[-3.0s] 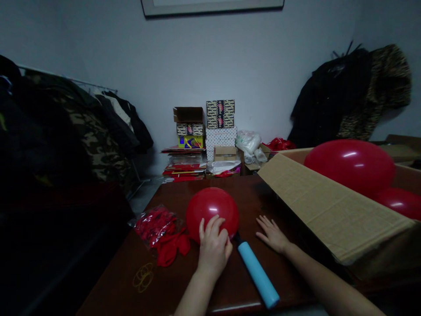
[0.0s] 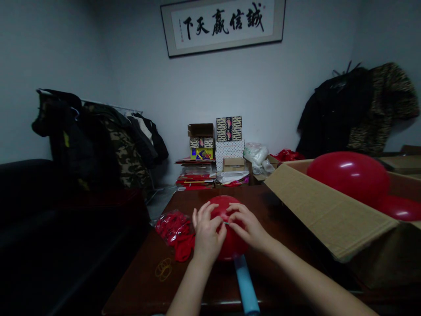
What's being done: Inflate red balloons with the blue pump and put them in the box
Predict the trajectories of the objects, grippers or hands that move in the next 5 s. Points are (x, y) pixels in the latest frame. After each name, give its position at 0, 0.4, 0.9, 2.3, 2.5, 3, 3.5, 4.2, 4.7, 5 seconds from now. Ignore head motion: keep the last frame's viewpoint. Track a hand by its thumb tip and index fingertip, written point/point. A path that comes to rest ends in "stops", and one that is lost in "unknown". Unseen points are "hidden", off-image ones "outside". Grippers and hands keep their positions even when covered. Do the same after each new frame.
inflated red balloon: (222, 226) (221, 226) (231, 222) (221, 217) (219, 217) (222, 208) (200, 238) (203, 243) (205, 243) (201, 244)
left hand: (222, 223)/(227, 224) (216, 218)/(220, 220) (222, 221)/(226, 223) (216, 217)/(218, 219) (213, 214)/(215, 215) (226, 214)/(229, 215) (210, 230)/(213, 230) (215, 242)/(217, 242) (211, 238)/(214, 237) (212, 242)/(216, 238)
right hand: (233, 225)/(230, 225) (234, 225)/(232, 219) (240, 219)/(238, 218) unknown

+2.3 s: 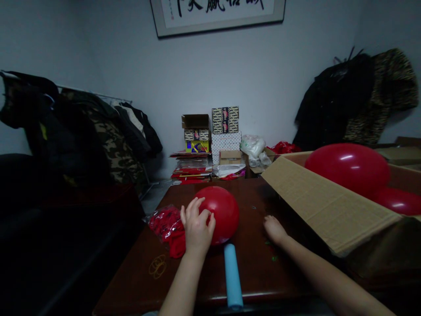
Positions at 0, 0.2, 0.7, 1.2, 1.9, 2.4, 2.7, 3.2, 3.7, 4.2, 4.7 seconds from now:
inflated red balloon: (216, 215) (214, 216) (216, 206) (192, 241) (196, 245) (198, 244) (194, 246) (206, 243) (205, 237) (211, 233) (209, 233)
left hand: (211, 215)/(213, 217) (207, 213)/(209, 213) (221, 213)/(224, 214) (203, 232)/(207, 230) (209, 243)/(212, 242) (205, 239)/(209, 237) (206, 242)/(210, 238) (208, 241)/(214, 233) (204, 240)/(208, 240) (204, 236)/(207, 239) (196, 238)/(203, 231)

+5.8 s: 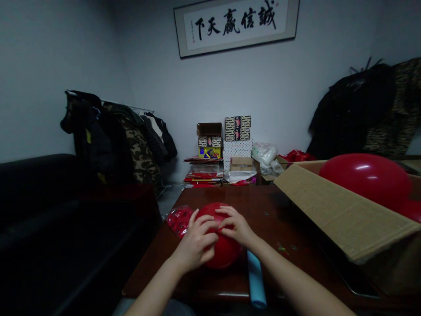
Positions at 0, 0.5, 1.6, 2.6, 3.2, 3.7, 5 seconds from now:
inflated red balloon: (219, 235) (214, 241) (212, 237) (218, 243) (218, 237) (214, 238) (218, 246)
left hand: (213, 245)/(218, 243) (208, 226)/(208, 229) (209, 224)/(212, 217) (212, 229)/(217, 228) (212, 230)/(217, 230) (218, 228)/(223, 227) (214, 224)/(219, 224)
right hand: (220, 231)/(218, 229) (219, 232)/(218, 230) (218, 233)/(216, 233) (216, 229)/(215, 226) (223, 222)/(222, 225) (220, 228)/(220, 229) (228, 205)/(223, 209)

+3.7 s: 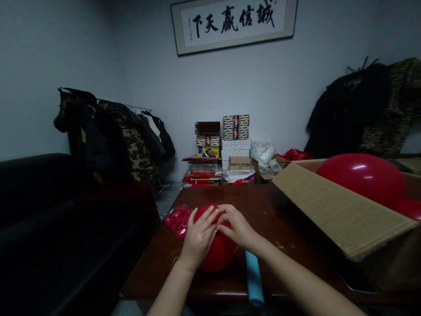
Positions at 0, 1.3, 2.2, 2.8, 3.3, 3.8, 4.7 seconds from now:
inflated red balloon: (213, 238) (217, 246) (220, 224) (222, 219) (207, 226) (213, 231) (249, 186)
left hand: (217, 228)/(222, 227) (213, 224)/(217, 224) (208, 221)/(209, 221) (202, 218)/(203, 222) (206, 220)/(207, 220) (212, 223)/(213, 217) (241, 216)/(245, 214)
right hand: (219, 227)/(219, 229) (227, 205)/(222, 209) (212, 223)/(207, 218) (210, 221)/(208, 222) (214, 218)/(209, 217) (216, 219)/(211, 218) (250, 209)/(242, 205)

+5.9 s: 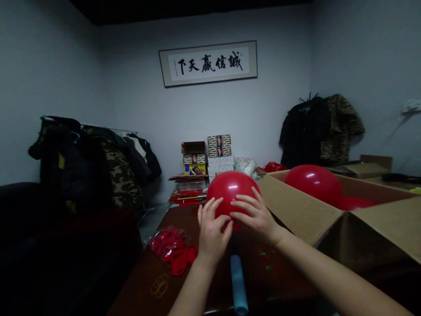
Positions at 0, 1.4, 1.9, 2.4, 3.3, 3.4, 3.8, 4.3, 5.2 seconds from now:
inflated red balloon: (234, 198) (319, 176) (328, 175) (323, 183) (321, 187) (322, 188) (328, 188) (325, 184) (325, 184)
left hand: (229, 221)/(233, 221) (339, 205)/(343, 203) (331, 196)/(329, 182) (334, 191)/(328, 175) (337, 199)/(327, 183) (337, 200)/(327, 184) (321, 209)/(315, 188) (278, 237)/(275, 213) (220, 266)/(219, 243)
right hand: (238, 219)/(231, 216) (349, 199)/(348, 176) (369, 199)/(364, 179) (370, 191)/(375, 171) (353, 195)/(351, 182) (351, 196)/(348, 182) (336, 204)/(331, 185) (290, 237)/(282, 213) unknown

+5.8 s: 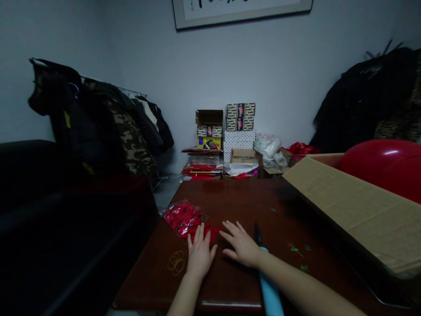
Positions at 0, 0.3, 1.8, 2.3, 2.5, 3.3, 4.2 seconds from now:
blue balloon pump: (268, 281) (268, 281) (268, 281) (269, 283) (274, 286) (259, 281) (263, 289)
uninflated red balloon: (212, 233) (212, 233) (231, 239) (233, 244) (234, 244) (220, 233) (227, 237)
left hand: (212, 245)/(211, 231) (206, 244)/(210, 241) (233, 248)/(235, 246) (235, 247)/(238, 247) (234, 248)/(237, 244) (224, 228)/(224, 226) (235, 238)/(236, 236)
right hand: (225, 255)/(220, 233) (222, 239)/(217, 227) (245, 246)/(243, 238) (255, 255)/(266, 249) (256, 256)/(268, 252) (254, 282)/(253, 262) (254, 278)/(254, 263)

